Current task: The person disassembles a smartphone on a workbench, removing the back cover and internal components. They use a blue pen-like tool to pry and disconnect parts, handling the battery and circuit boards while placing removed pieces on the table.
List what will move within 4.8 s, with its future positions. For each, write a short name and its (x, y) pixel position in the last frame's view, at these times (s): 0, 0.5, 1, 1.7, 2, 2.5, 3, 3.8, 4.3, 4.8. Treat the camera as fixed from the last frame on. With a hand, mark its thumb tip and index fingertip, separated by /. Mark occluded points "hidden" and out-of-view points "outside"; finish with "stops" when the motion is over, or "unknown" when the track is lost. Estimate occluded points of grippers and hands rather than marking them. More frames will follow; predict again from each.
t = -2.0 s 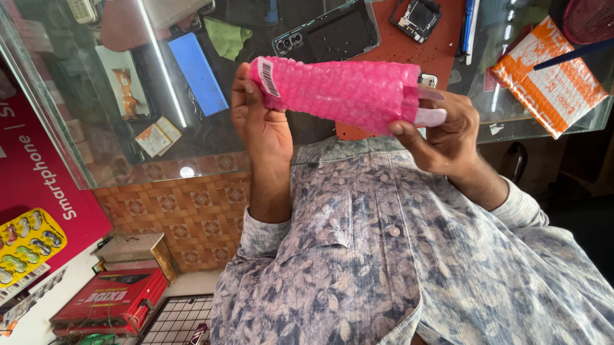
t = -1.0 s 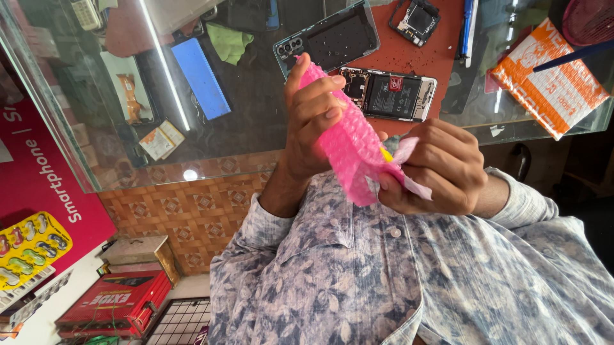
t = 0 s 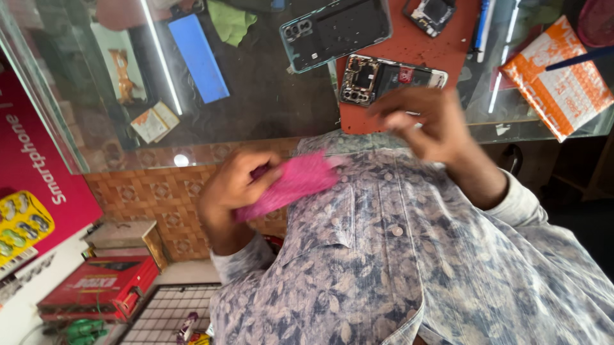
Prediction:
pink bubble-wrap pouch: (288, 184) (245, 90) (248, 72) stops
left hand: (281, 173)/(277, 171) (254, 94)/(232, 77) (250, 90)/(210, 74) (326, 128)/(317, 127) (357, 108)/(345, 75) (366, 109)/(355, 64) (371, 109)/(356, 60) (369, 107)/(359, 69) (370, 107)/(358, 70) (363, 104)/(353, 67)
right hand: (391, 120)/(381, 114) (490, 63)/(458, 71) (458, 68)/(458, 68) (378, 115)/(398, 66) (379, 111)/(398, 59) (380, 105)/(397, 62) (383, 116)/(401, 59) (384, 115)/(400, 62) (383, 113)/(400, 59) (379, 105)/(399, 62)

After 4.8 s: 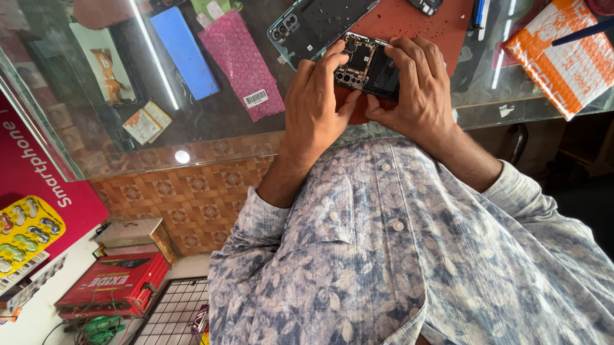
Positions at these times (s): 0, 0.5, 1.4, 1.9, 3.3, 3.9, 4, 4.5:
teal phone back cover: (320, 23) (320, 23) (320, 23) (315, 16) (239, 23) (238, 28) (240, 27) (226, 29)
left hand: (357, 93)/(343, 55) (357, 96)/(341, 55) (289, 50)/(260, 22) (259, 51)/(250, 25) (261, 60)/(193, 33) (241, 61)/(225, 46) (237, 71)/(227, 48) (231, 56)/(192, 37)
right hand: (373, 93)/(391, 47) (374, 99)/(394, 42) (379, 81)/(384, 53) (338, 26)/(342, 24) (402, 24)/(404, 26) (369, 41)/(367, 39) (377, 35)/(375, 33) (377, 33)/(376, 33)

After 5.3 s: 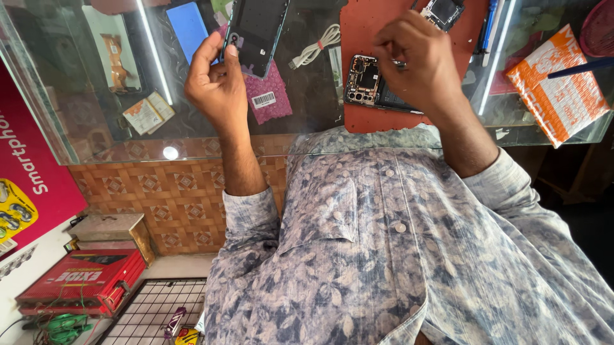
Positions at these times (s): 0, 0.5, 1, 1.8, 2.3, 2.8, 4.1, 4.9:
black motherboard cover plate: (441, 11) (441, 11) (444, 9) (419, 54) (387, 78) (377, 80) (372, 76) (368, 77)
left hand: (230, 46)/(215, 33) (227, 47)/(215, 33) (308, 45)/(296, 27) (359, 81)/(363, 70) (358, 97)/(358, 91) (349, 98)/(356, 70) (362, 101)/(360, 62) (363, 102)/(356, 68)
right hand: (382, 47)/(382, 46) (374, 35)/(362, 33) (464, 37)/(470, 6) (436, 60)/(427, 54) (374, 105)/(377, 70) (368, 111)/(367, 74) (377, 98)/(376, 62) (379, 57)/(371, 50)

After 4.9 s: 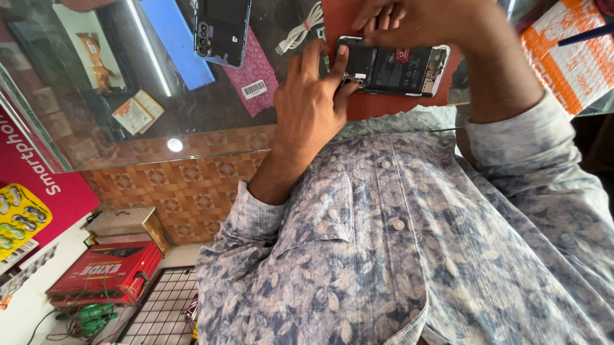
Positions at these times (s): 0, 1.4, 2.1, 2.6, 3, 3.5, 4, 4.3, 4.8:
left hand: (356, 88)/(344, 52) (374, 70)/(350, 39) (370, 98)/(348, 23) (365, 91)/(366, 58) (366, 81)/(362, 55) (354, 93)/(356, 37) (345, 85)/(356, 50) (346, 87)/(353, 45) (355, 97)/(343, 17)
right hand: (371, 36)/(362, 28) (371, 50)/(372, 33) (438, 21)/(429, 21) (495, 32)/(475, 37) (470, 37)/(457, 37) (372, 97)/(371, 56) (373, 91)/(369, 62) (373, 93)/(370, 62) (375, 78)/(378, 56)

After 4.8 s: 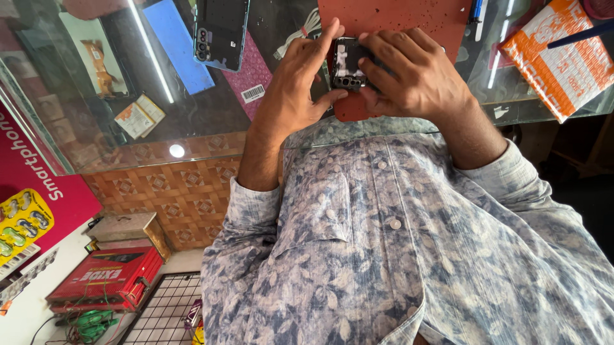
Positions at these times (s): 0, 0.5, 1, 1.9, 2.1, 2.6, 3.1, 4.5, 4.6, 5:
opened smartphone with exposed battery: (386, 65) (384, 65) (387, 67) (385, 67) (387, 66) (387, 68) (383, 70) (394, 78) stops
black motherboard cover plate: (356, 61) (415, 3) (397, 19) (362, 48) (363, 48) outside outside stops
left hand: (347, 99)/(333, 22) (349, 99)/(328, 22) (349, 92)/(355, 57) (353, 93)/(335, 36) (346, 87)/(334, 34) (364, 107)/(347, 47) (366, 105)/(358, 55) (362, 97)/(352, 64) (360, 92)/(348, 70) (381, 76)/(374, 66)
right hand: (365, 81)/(368, 60) outside/(433, 4) outside (370, 86)/(371, 78) (372, 86)/(371, 75) (466, 7)/(470, 9) (413, 24)/(423, 27) (416, 41)/(426, 39) (417, 39)/(429, 36) (418, 29)/(428, 24)

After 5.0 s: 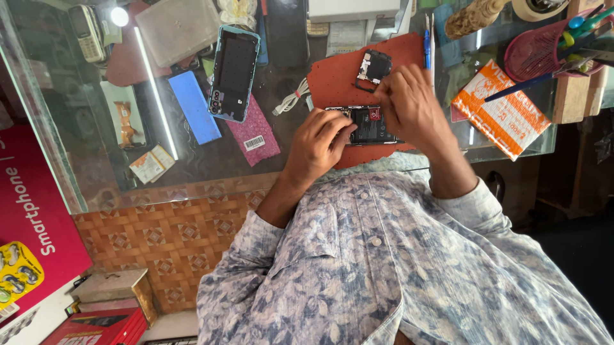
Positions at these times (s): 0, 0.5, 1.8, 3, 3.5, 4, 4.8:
blue pen-like screwdriver: (427, 46) (427, 46) (427, 46) (425, 64) (447, 74) (420, 109) (357, 119)
left hand: (355, 128)/(349, 120) (356, 123)/(356, 111) (348, 128)/(343, 124) (337, 126)/(334, 122) (344, 137)/(338, 133) (349, 142)/(344, 140) (345, 122)/(340, 114)
right hand: (380, 94)/(387, 91) (362, 113)/(362, 114) (471, 298)/(472, 282) (433, 91)/(438, 87) (451, 75)/(465, 71) (404, 111)/(455, 106) (360, 119)/(376, 117)

